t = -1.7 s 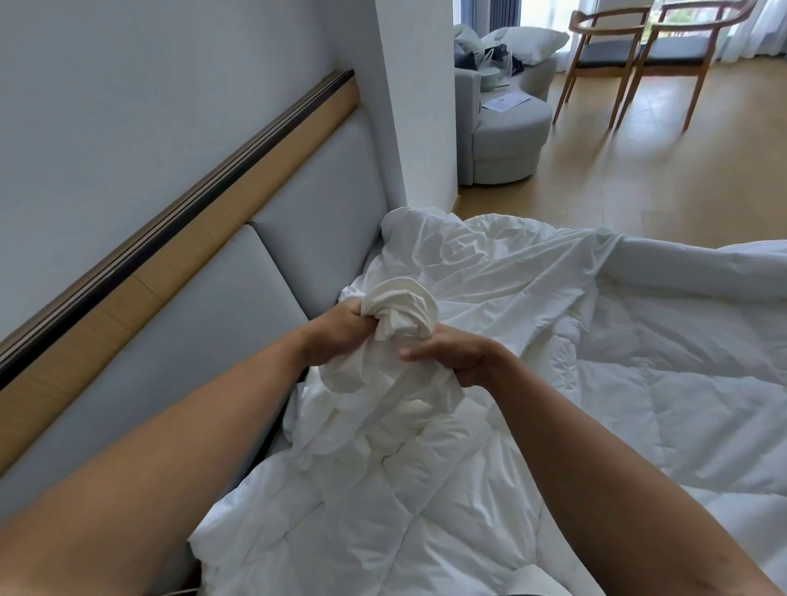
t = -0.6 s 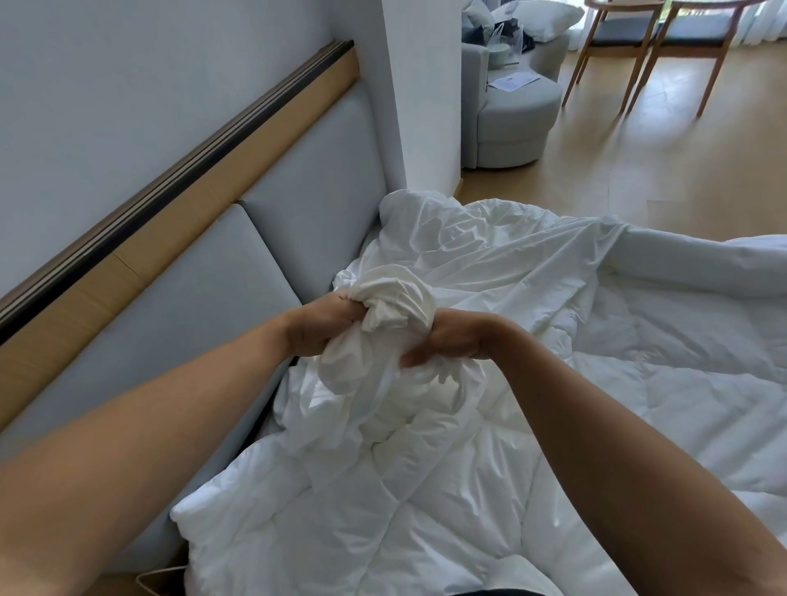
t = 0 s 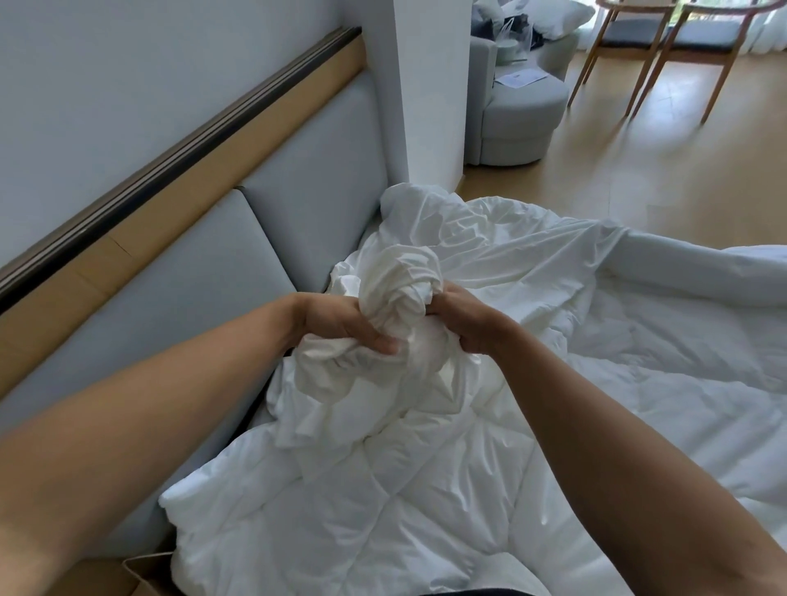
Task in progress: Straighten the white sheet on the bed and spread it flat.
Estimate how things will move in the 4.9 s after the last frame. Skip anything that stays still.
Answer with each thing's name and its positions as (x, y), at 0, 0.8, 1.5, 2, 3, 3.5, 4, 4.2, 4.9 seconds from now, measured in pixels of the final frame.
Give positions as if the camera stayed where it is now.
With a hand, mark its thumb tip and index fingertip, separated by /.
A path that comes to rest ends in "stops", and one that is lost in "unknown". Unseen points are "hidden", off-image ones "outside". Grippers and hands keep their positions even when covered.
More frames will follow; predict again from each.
white sheet: (401, 301) (404, 299) (417, 282) (413, 282) (425, 279) (435, 279) (428, 286) stops
left hand: (392, 357)/(407, 345) (390, 354)/(407, 351) (402, 335)/(421, 324) (412, 271)/(422, 271) (408, 338)/(430, 322) (428, 295)/(445, 301) (417, 305)/(431, 305) (416, 293)/(430, 293) (406, 321)/(418, 320)
right hand: (407, 307)/(395, 300) (405, 327)/(397, 312) (424, 305)/(407, 291) (417, 319)/(397, 308) (440, 302)/(422, 294) (430, 317)/(410, 304) (425, 348)/(408, 338) (433, 344)/(408, 337) (437, 338)/(419, 327)

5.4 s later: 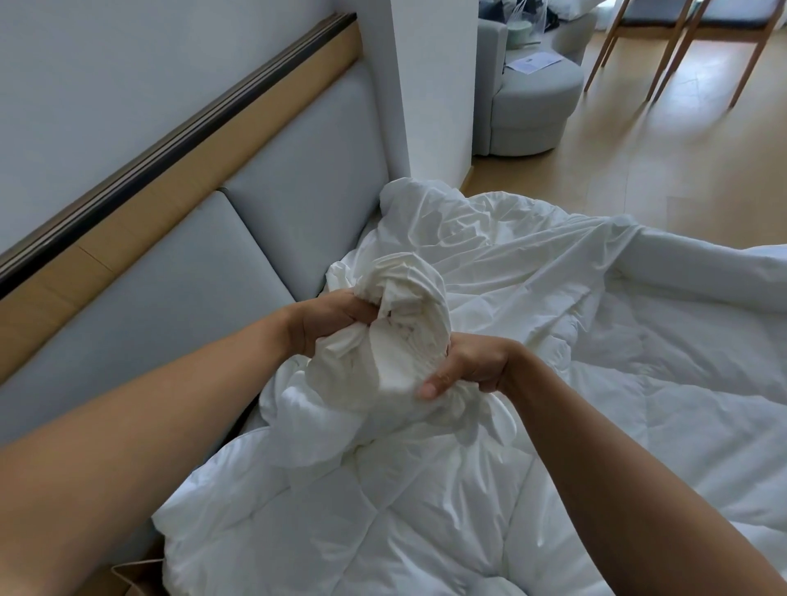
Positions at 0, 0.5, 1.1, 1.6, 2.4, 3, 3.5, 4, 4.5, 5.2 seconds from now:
white sheet: (406, 312) (414, 318) (418, 302) (405, 304) (395, 316) (414, 316) (407, 308) (413, 297) (398, 310) (396, 308)
left hand: (394, 326)/(409, 324) (383, 417)/(404, 403) (404, 311)/(421, 303) (391, 358)/(409, 355) (378, 346)/(395, 330) (374, 374)/(395, 363) (397, 280)/(410, 289) (398, 282)/(418, 297) (377, 360)/(389, 371) (380, 277)/(383, 288)
right hand: (423, 396)/(398, 381) (432, 362)/(406, 335) (409, 377)/(391, 358) (413, 341)/(396, 326) (398, 370)/(381, 353) (438, 344)/(412, 329) (399, 371)/(371, 355) (421, 332)/(398, 311) (416, 308)/(393, 315) (361, 388)/(343, 372)

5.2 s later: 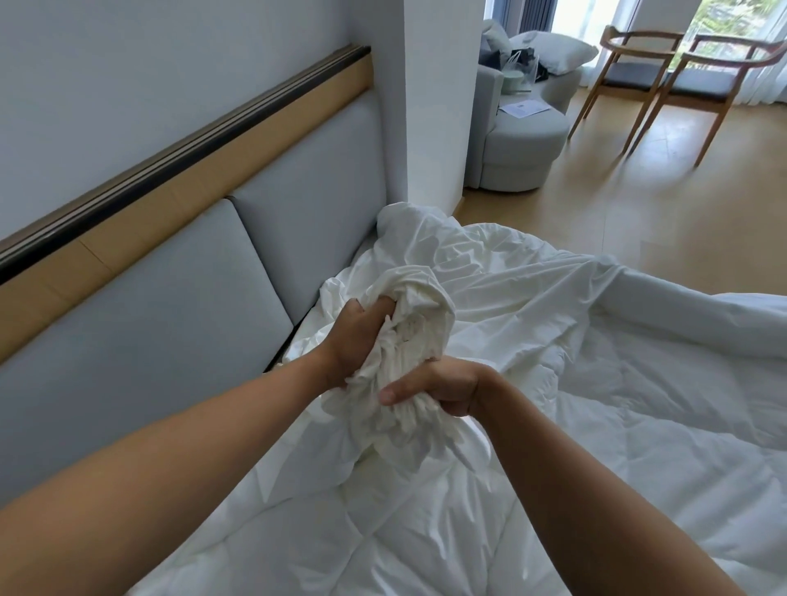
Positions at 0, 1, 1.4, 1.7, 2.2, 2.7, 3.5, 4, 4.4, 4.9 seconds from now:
white sheet: (413, 327) (397, 334) (407, 326) (424, 328) (420, 329) (405, 345) (419, 335) (428, 333) (416, 333) (408, 331)
left hand: (401, 296)/(399, 307) (349, 398)/(376, 400) (398, 319)/(414, 319) (421, 308)/(425, 308) (419, 390)/(431, 386) (358, 443)/(364, 429) (411, 399)/(424, 385) (427, 312)/(434, 313) (410, 317)/(416, 317) (400, 321)/(402, 319)
right hand: (376, 405)/(356, 388) (423, 355)/(396, 348) (399, 378)/(371, 376) (408, 394)/(376, 380) (437, 370)/(406, 343) (446, 374)/(419, 358) (446, 349)/(423, 335) (422, 424)/(385, 397) (401, 426)/(384, 407) (431, 376)/(401, 369)

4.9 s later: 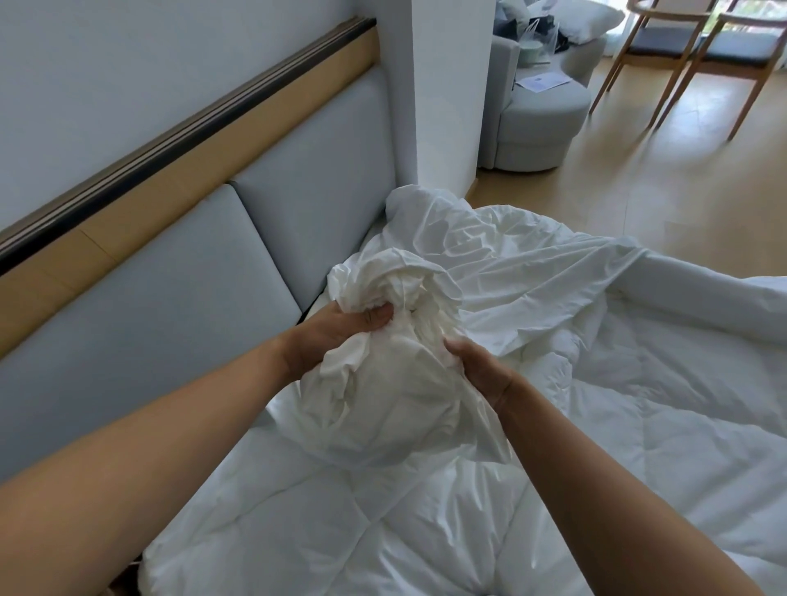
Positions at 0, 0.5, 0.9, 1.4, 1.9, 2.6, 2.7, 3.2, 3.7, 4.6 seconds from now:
white sheet: (408, 320) (411, 335) (404, 340) (398, 330) (405, 336) (398, 335) (396, 338) (380, 337) (380, 329) (392, 329)
left hand: (399, 309)/(403, 306) (381, 408)/(408, 387) (370, 446)/(382, 429) (380, 322)/(401, 321) (387, 330)/(400, 326) (382, 379)/(386, 386) (369, 395)/(374, 401) (326, 404)/(343, 386) (348, 402)/(376, 382) (382, 320)/(396, 313)
right hand: (431, 367)/(400, 359) (427, 378)/(409, 359) (423, 382)/(409, 357) (390, 415)/(377, 395) (397, 412)/(383, 398) (417, 375)/(396, 342) (418, 377)/(396, 346) (409, 366)/(393, 328) (404, 352)/(387, 327) (382, 430)/(367, 402)

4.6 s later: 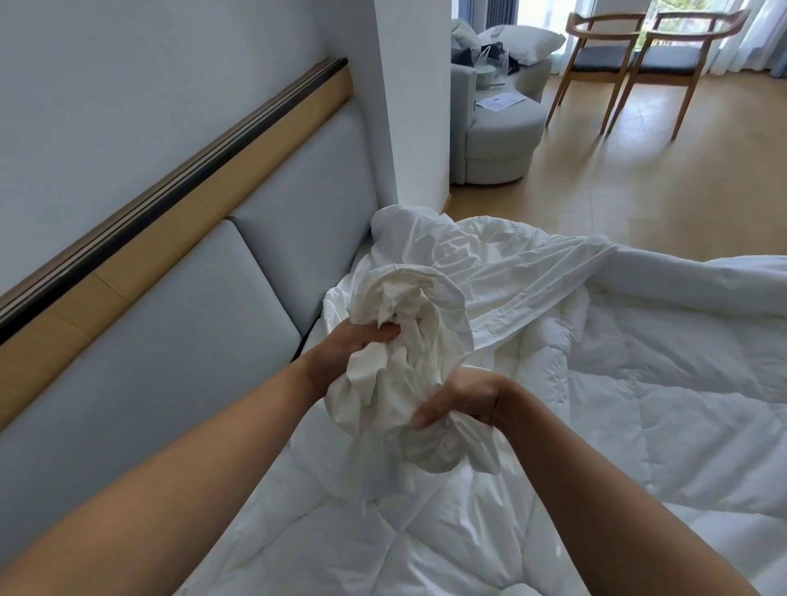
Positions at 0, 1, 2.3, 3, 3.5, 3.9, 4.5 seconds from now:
white sheet: (411, 334) (416, 336) (418, 324) (418, 320) (424, 317) (440, 322) (442, 324)
left hand: (400, 328)/(410, 321) (401, 411)/(406, 413) (402, 358)/(420, 351) (409, 293)/(414, 296) (413, 331)/(422, 342) (414, 358)/(431, 353) (433, 348)/(441, 353)
right hand: (414, 428)/(396, 404) (431, 347)/(417, 339) (439, 355)/(416, 329) (436, 414)/(401, 390) (442, 335)/(415, 335) (460, 341)/(428, 339) (449, 361)/(426, 350)

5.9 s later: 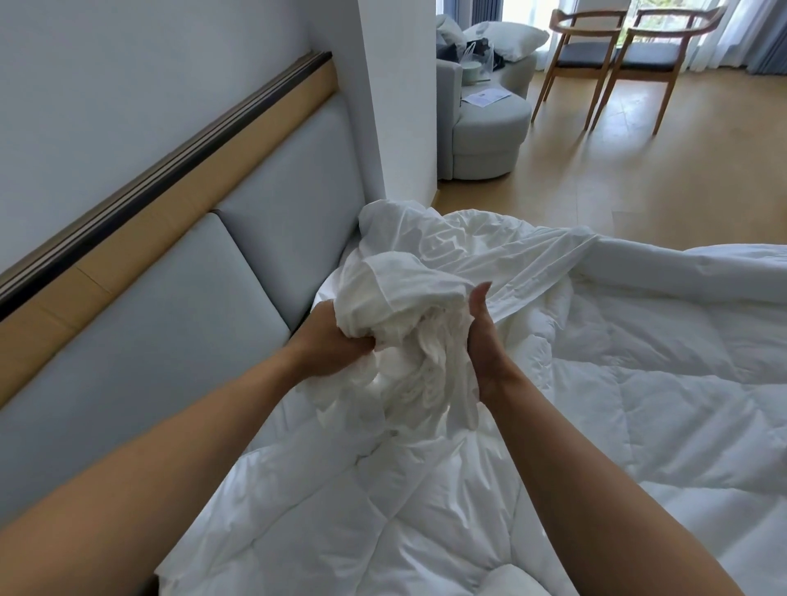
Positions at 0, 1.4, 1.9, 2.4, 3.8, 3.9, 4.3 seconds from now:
white sheet: (408, 315) (279, 383) (285, 384) (290, 385) (294, 364) (290, 364) (281, 361)
left hand: (374, 339)/(368, 330) (264, 389)/(266, 393) unknown
right hand: (487, 282)/(420, 298) (219, 443)/(269, 402) unknown

